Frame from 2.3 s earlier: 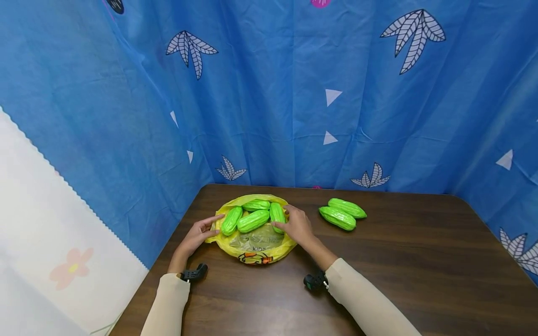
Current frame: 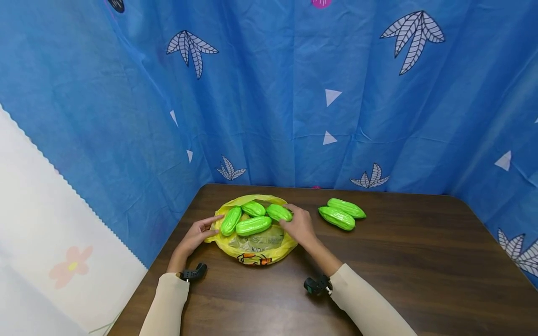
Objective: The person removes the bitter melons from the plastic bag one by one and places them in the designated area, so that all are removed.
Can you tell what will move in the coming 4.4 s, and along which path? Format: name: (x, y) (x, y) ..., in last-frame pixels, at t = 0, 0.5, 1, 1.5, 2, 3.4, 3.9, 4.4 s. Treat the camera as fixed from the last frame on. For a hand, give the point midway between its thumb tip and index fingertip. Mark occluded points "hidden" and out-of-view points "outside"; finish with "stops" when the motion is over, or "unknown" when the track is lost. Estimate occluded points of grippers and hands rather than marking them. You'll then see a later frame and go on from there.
green bitter melon: (280, 214) (282, 212) (279, 214) (281, 218) (294, 219) (326, 233) (331, 236) (336, 236)
right hand: (281, 214) (284, 213) (283, 216) (286, 220) (300, 223) (336, 237) (341, 239) (346, 240)

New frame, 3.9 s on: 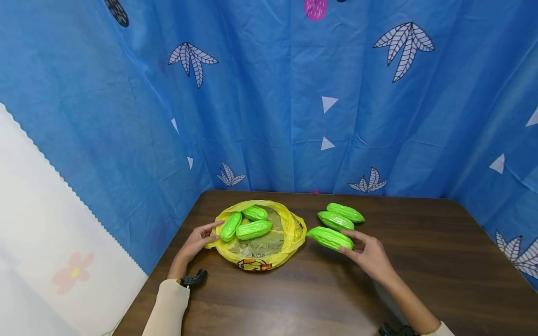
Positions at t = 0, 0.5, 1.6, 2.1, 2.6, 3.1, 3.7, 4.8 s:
green bitter melon: (330, 239) (334, 239) (340, 239) stops
right hand: (341, 242) (345, 243) (351, 243) (352, 244) (352, 245) (354, 245) (355, 244) (359, 240)

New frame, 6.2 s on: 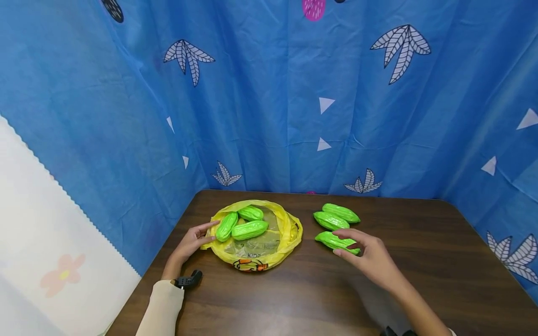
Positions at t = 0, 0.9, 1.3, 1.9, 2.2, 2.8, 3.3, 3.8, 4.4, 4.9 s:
right hand: (333, 244) (309, 252) (295, 243) (278, 230) (272, 226) (263, 223) (260, 225) (258, 226) (257, 229) (256, 232)

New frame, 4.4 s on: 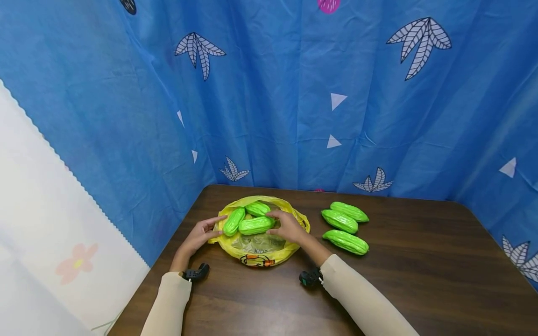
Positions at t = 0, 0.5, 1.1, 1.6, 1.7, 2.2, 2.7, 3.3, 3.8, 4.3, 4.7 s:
green bitter melon: (256, 226) (257, 228) (257, 228) (259, 227) (260, 226) (264, 225) (269, 227) (282, 234) (296, 241) (314, 248) (325, 252)
right hand: (264, 225) (264, 228) (263, 228) (264, 225) (265, 225) (270, 225) (276, 228) (292, 234) (306, 242) (325, 250) (337, 255)

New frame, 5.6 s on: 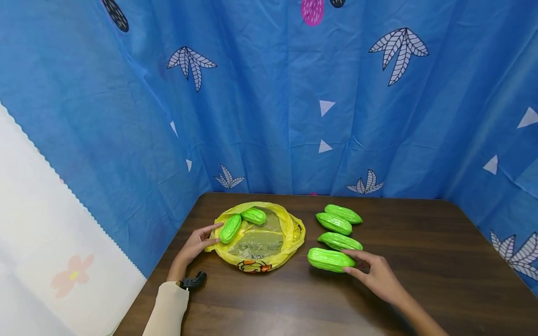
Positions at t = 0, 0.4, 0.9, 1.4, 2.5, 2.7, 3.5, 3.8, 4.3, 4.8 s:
right hand: (343, 263) (345, 264) (347, 264) (348, 262) (352, 265) (353, 264) (346, 249) (326, 242) (301, 234) (283, 224)

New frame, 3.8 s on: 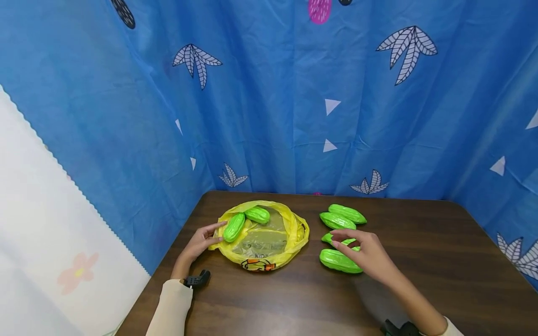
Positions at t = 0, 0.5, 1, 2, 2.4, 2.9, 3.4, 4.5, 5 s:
right hand: (331, 242) (306, 233) (288, 223) (262, 217) (260, 214) (260, 214) (260, 214) (260, 216) (263, 212)

